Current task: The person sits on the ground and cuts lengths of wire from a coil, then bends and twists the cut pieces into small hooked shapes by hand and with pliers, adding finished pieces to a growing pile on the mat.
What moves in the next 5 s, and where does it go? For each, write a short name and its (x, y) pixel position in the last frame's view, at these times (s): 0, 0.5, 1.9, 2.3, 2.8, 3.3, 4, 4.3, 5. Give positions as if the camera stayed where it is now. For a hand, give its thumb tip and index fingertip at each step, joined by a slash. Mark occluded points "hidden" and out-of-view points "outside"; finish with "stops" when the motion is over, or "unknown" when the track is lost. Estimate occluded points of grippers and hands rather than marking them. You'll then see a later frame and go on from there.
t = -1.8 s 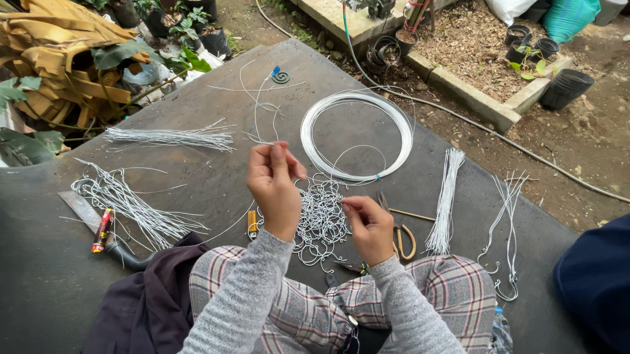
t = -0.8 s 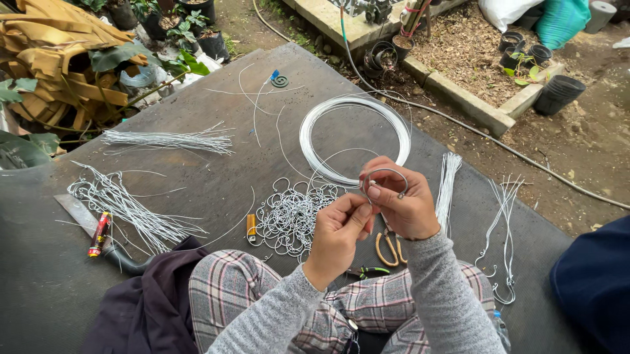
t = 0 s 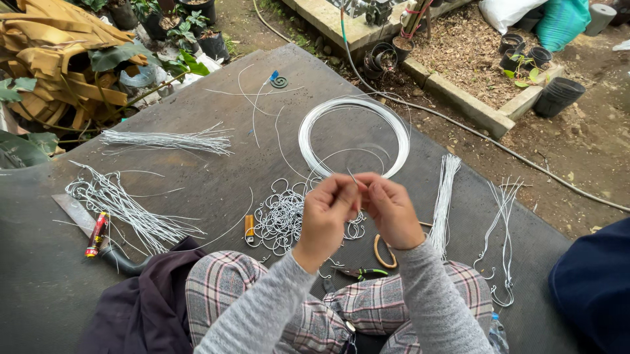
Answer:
metal wire hook with attached strand: (354, 181) (311, 120) (260, 92) (280, 91) (327, 92) (369, 123) (366, 122) (326, 92) (263, 81)
left hand: (353, 186)/(360, 190) (305, 147)/(312, 151) (262, 122)/(270, 127) (276, 122)/(288, 127) (310, 124)/(321, 131) (346, 154)/(355, 163) (344, 152)/(353, 160) (317, 130)/(327, 135) (265, 113)/(275, 124)
right hand: (374, 185)/(351, 181) (315, 201)/(305, 199) (344, 247)/(335, 245) (349, 226)/(337, 211) (350, 145)/(337, 135) (359, 126)/(356, 125) (365, 127)/(350, 135) (337, 167)/(319, 181) (308, 205)/(305, 216)

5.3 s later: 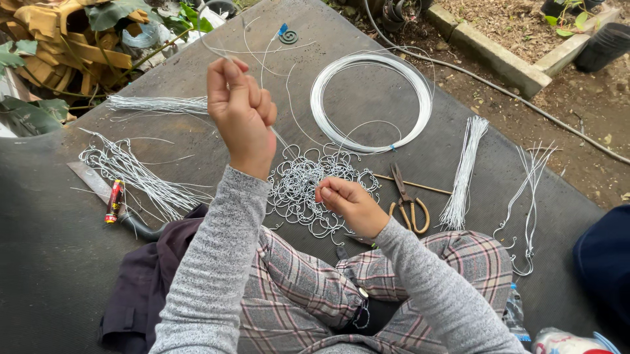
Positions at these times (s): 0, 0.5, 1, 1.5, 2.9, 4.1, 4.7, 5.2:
metal wire hook with attached strand: (220, 35) (247, 55) (287, 73) (265, 55) (376, 113) (327, 76) (304, 80) (300, 85)
left hand: (235, 66)/(246, 74) (255, 87)/(266, 96) (285, 103)/(295, 112) (266, 89)/(277, 100) (353, 139)/(362, 151) (320, 108)/(331, 114) (304, 110)/(316, 115) (300, 111)/(312, 116)
right hand: (322, 192)/(319, 202) (334, 193)/(331, 199) (319, 172)/(313, 175) (336, 191)/(330, 193) (376, 117)/(369, 110) (350, 141)/(329, 149) (323, 142)/(323, 135) (321, 140)/(317, 136)

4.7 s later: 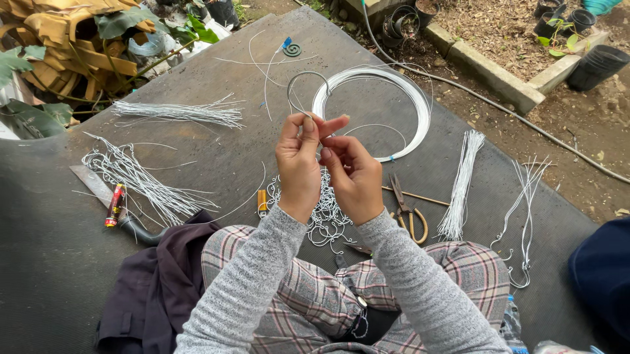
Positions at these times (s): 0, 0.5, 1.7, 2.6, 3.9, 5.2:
metal wire hook with attached strand: (307, 91) (304, 96) (193, 80) (217, 149) (223, 171) (199, 199)
left hand: (307, 120)/(318, 126) (302, 121)/(314, 126) (209, 103)/(219, 108) (273, 174)/(251, 158) (322, 205)/(322, 206) (319, 204)/(324, 201)
right hand: (325, 152)/(325, 145) (322, 149)/(318, 146) (331, 201)/(331, 206) (318, 207)/(322, 207) (330, 210)/(332, 213) (393, 228)/(413, 223)

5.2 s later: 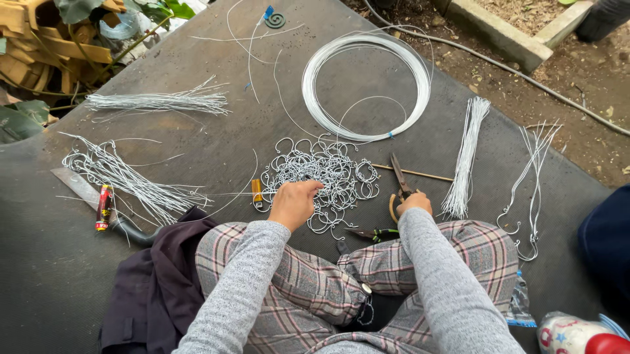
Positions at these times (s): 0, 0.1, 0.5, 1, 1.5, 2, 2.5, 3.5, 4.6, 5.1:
metal wire hook with attached strand: (192, 193) (193, 193) (201, 199) (199, 199) (197, 200) (198, 199) (197, 197) (197, 196) (197, 135) (281, 125)
scissors with tan handles: (404, 190) (407, 187) (365, 235) (340, 217) (338, 212) (339, 211) (339, 210) (339, 211) (393, 187) (395, 183)
left hand: (317, 187)/(322, 184) (316, 187)/(324, 183) (310, 182)/(316, 178) (309, 188)/(316, 183) (314, 190)/(320, 187) (315, 191)/(321, 188) (315, 193)/(323, 190) (317, 195)/(324, 193) (335, 205)/(333, 206) (378, 243)/(382, 236)
right hand: (395, 204)/(415, 197) (396, 200)/(416, 189) (363, 218)/(346, 232) (340, 208)/(329, 228) (337, 208)/(327, 228) (339, 206)/(329, 228) (341, 204)/(324, 224) (338, 206)/(330, 228) (377, 189)/(395, 196) (327, 190)/(319, 194)

